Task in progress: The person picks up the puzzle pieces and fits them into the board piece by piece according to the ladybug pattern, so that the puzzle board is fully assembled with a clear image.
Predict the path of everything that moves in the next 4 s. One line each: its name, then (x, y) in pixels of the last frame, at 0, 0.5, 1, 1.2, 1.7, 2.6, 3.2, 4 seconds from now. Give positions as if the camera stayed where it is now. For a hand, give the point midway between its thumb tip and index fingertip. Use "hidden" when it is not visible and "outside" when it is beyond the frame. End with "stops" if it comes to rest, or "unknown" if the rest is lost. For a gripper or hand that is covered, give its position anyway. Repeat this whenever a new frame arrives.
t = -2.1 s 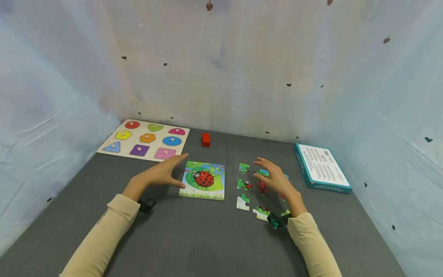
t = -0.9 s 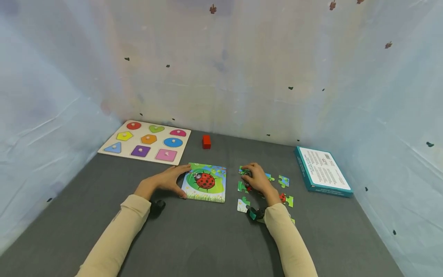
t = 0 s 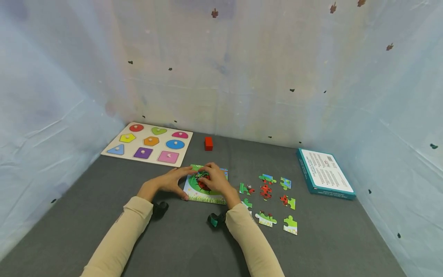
right hand: (196, 176) (191, 175) (192, 175) (191, 175) (200, 173) (263, 176) (266, 182) (265, 181)

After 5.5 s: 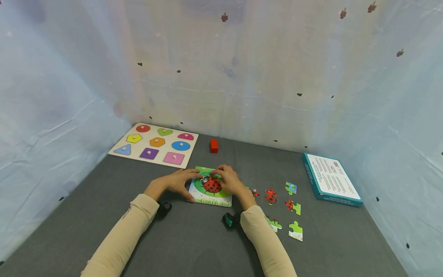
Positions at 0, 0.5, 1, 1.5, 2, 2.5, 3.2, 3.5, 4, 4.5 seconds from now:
blue sky corner puzzle piece: (291, 188) (291, 188) (291, 188) (291, 188) (291, 188) (291, 188) (291, 188) (291, 189) (278, 181) (246, 175)
right hand: (210, 177) (210, 177) (210, 177) (209, 178) (225, 176) (269, 181) (288, 190) (287, 191) (273, 184) (240, 178)

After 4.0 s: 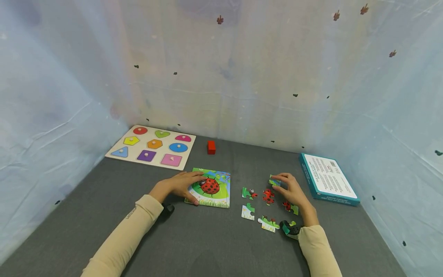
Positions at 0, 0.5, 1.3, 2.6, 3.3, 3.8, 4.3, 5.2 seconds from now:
blue sky corner puzzle piece: (275, 181) (243, 175) (224, 177) stops
right hand: (270, 184) (238, 179) (219, 182) (217, 183) (217, 187) (218, 187) (245, 185) (249, 195)

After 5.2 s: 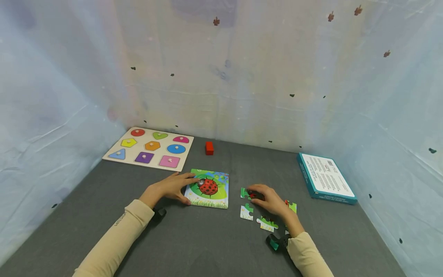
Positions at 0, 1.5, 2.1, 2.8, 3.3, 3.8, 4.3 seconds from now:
green ladybug head puzzle piece: (247, 194) (200, 184) (195, 185) stops
left hand: (192, 192) (193, 187) stops
right hand: (247, 195) (203, 186) (196, 187) (195, 187) (197, 187) stops

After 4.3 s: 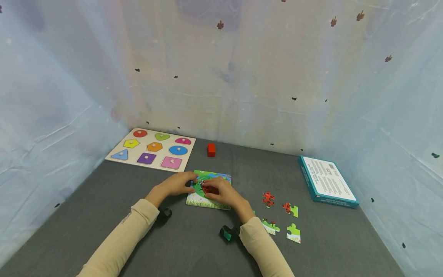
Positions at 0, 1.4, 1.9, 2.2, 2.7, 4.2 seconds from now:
left hand: (193, 185) (194, 188) (195, 194) (195, 200) stops
right hand: (200, 192) (200, 191) (200, 192) (201, 192) (219, 187) (265, 202)

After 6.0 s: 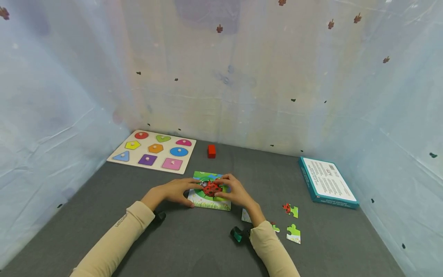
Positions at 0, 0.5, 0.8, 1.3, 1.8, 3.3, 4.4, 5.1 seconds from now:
right hand: (212, 190) (206, 193) (206, 193) (206, 193) (206, 192) (229, 184) (287, 196) (291, 208)

